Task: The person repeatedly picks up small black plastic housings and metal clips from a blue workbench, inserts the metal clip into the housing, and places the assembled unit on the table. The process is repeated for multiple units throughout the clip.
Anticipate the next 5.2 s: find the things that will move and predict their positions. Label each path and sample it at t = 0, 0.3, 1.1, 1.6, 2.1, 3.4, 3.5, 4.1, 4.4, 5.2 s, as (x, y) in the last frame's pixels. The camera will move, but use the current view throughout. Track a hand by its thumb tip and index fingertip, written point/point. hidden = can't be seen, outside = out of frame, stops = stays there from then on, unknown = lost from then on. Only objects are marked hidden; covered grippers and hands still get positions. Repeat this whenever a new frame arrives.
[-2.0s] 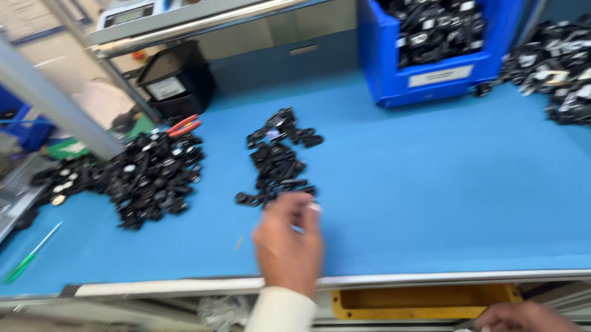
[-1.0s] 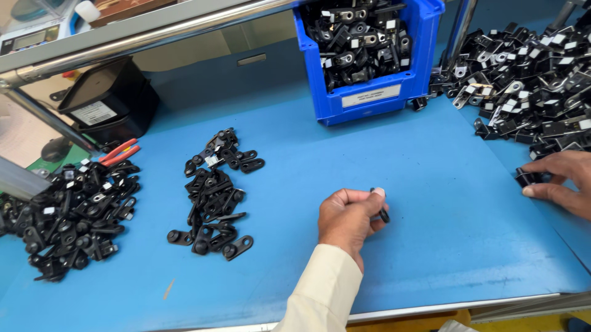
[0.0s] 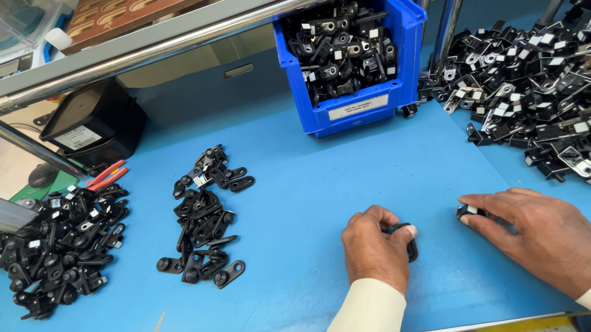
black oval plastic housing: (406, 240) (401, 237) (421, 234) (418, 230) (416, 226) (412, 232) (412, 231) (410, 227) (418, 235) (412, 230)
metal clip with black and white block: (469, 212) (469, 211) (435, 231) (436, 226) (425, 226) (413, 233) (412, 232) (408, 229) (432, 245) (427, 234)
left hand: (410, 231)/(397, 227) (393, 235)/(389, 231) (410, 234)/(414, 243) (432, 247)/(424, 241) (422, 243)/(408, 229) (419, 243)/(404, 222) (417, 241)/(394, 218) (419, 231)/(395, 219) (426, 226)/(406, 227) (429, 230)/(411, 225)
right hand: (463, 225)/(466, 202) (466, 222)/(469, 197) (439, 242)/(443, 223) (440, 231)/(437, 227) (442, 224)/(434, 227) (441, 248)/(430, 235) (438, 253)/(423, 240) (444, 243)/(433, 233) (445, 239)/(445, 246) (468, 213)/(453, 207)

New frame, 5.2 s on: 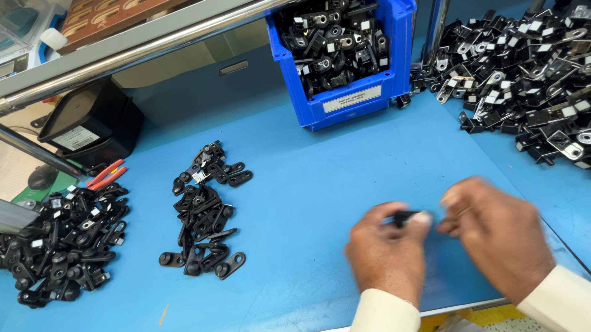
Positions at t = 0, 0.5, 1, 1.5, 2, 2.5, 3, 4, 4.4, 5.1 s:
black oval plastic housing: (404, 219) (410, 214) (404, 221) (406, 225) (433, 237) hidden hidden hidden hidden hidden
metal clip with black and white block: (420, 222) (416, 215) (413, 219) (415, 224) (430, 230) hidden hidden hidden hidden hidden
black oval plastic housing: hidden hidden hidden hidden hidden hidden hidden (233, 210) (240, 219) (305, 199)
metal clip with black and white block: hidden hidden hidden hidden hidden hidden hidden (461, 153) (433, 175) (438, 197)
left hand: (420, 218)/(403, 215) (403, 211)/(399, 213) (402, 212)/(392, 218) (409, 219)/(393, 218) (411, 240)/(412, 245) (350, 280)/(355, 278) (228, 208)/(224, 188) (227, 216)/(229, 195) (232, 217)/(239, 203) (303, 197)/(296, 183)
right hand: (458, 201)/(444, 196) (430, 217)/(423, 222) (440, 220)/(422, 223) (438, 233)/(431, 223) (468, 234)/(461, 232) (450, 306)/(456, 301) (475, 315)/(467, 315) (476, 164)/(470, 148) (440, 185)/(421, 165) (434, 208)/(437, 194)

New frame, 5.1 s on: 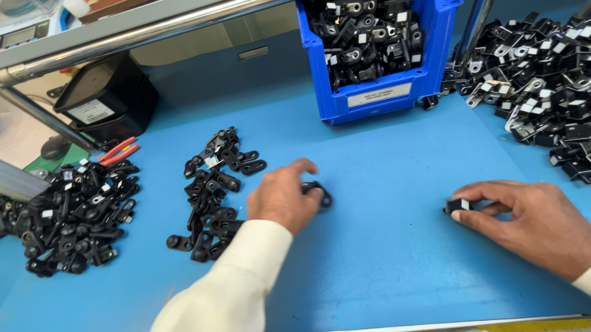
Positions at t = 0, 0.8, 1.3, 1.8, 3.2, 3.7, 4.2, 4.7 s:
black oval plastic housing: (319, 195) (368, 184) (432, 221) hidden (416, 221) (411, 215) (440, 219) (441, 219)
metal clip with black and white block: (457, 207) (442, 213) (444, 212) (438, 225) (423, 221) (423, 213) (440, 219) (443, 219)
left hand: (317, 193)/(311, 178) (359, 177)/(355, 175) (417, 210)/(416, 216) (419, 215)/(413, 216) (423, 222)/(401, 212) (421, 231)/(404, 208) (458, 229)/(437, 205) (450, 228)/(439, 206)
right hand: (453, 217)/(456, 203) (437, 224)/(443, 207) (450, 224)/(449, 209) (439, 233)/(430, 210) (432, 206)/(428, 212) (423, 210)/(420, 207) (445, 209)/(447, 221) (459, 215)/(454, 218)

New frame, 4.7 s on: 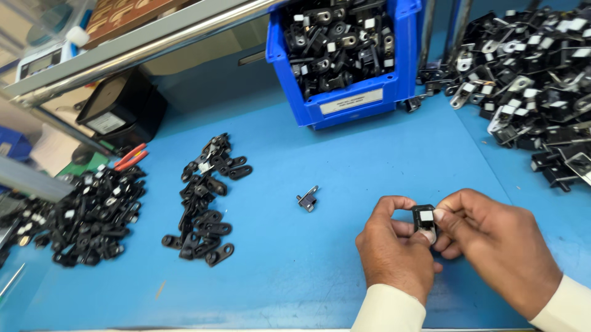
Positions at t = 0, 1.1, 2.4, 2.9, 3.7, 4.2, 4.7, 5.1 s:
black oval plastic housing: (424, 221) (411, 228) (428, 229) (439, 226) (430, 222) (424, 205) (429, 234) (509, 319)
metal clip with black and white block: (426, 221) (410, 227) (435, 231) (448, 224) (439, 219) (425, 205) (430, 236) (510, 314)
left hand: (427, 232)/(417, 209) (415, 238)/(393, 220) (428, 230)/(416, 220) (437, 226)/(429, 222) (423, 217)/(420, 219) (403, 203)/(413, 210) (407, 230)/(417, 235) (372, 245)/(381, 248)
right hand: (446, 218)/(442, 221) (439, 249)/(433, 239) (458, 232)/(446, 233) (462, 226)/(453, 232) (449, 222)/(442, 226) (452, 220)/(440, 222) (448, 235)/(448, 226) (543, 311)/(543, 304)

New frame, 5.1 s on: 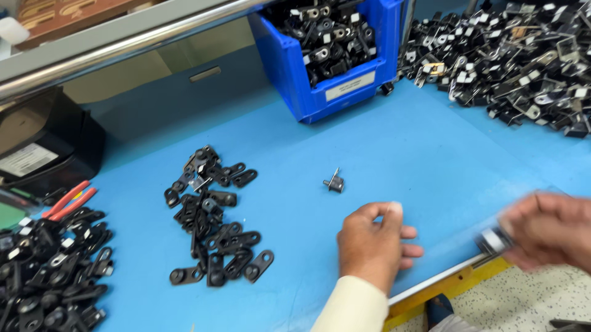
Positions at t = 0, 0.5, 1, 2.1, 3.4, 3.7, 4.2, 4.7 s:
metal clip with black and white block: (335, 183) (335, 183) (332, 186) (439, 186) (413, 198) (414, 189) (413, 192) (407, 190)
black oval plastic housing: (245, 178) (245, 178) hidden (382, 195) hidden hidden (404, 194) (399, 195)
left hand: (396, 207)/(399, 210) (348, 266)/(353, 259) (266, 193)/(265, 181) (369, 194)/(368, 180) (405, 204)/(396, 205) (411, 211)/(401, 203) (408, 199)/(388, 193) (406, 210)/(387, 189)
right hand: (514, 227)/(511, 223) (455, 277)/(452, 273) (350, 196)/(335, 180) (443, 202)/(436, 180) (417, 209)/(407, 194) (415, 199)/(410, 189) (414, 191)/(411, 190) (404, 193)/(402, 193)

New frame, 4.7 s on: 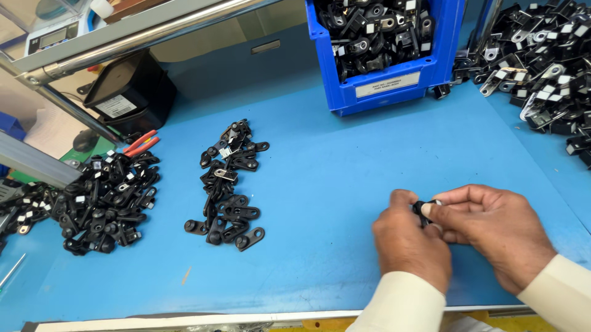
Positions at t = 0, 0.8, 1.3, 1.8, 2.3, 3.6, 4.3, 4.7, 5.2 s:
metal clip with black and white block: (428, 207) (433, 214) (433, 207) (429, 209) (464, 214) (462, 214) (459, 214) (463, 216) (505, 233)
black oval plastic housing: (419, 209) (432, 216) (434, 209) (431, 209) (455, 213) (454, 214) (452, 216) (460, 220) (502, 238)
left hand: (426, 227)/(413, 199) (435, 226)/(425, 204) (441, 223)/(424, 200) (444, 214)/(420, 203) (461, 220)/(442, 205) (452, 217)/(439, 208) (452, 215)/(444, 216) (456, 231)/(449, 208) (474, 248)/(459, 217)
right hand: (434, 208)/(435, 207) (452, 210)/(447, 221) (455, 224)/(450, 227) (462, 227)/(452, 209) (483, 209)/(477, 213) (482, 219)/(471, 224) (480, 228)/(477, 219) (490, 220)/(477, 227) (525, 233)/(524, 239)

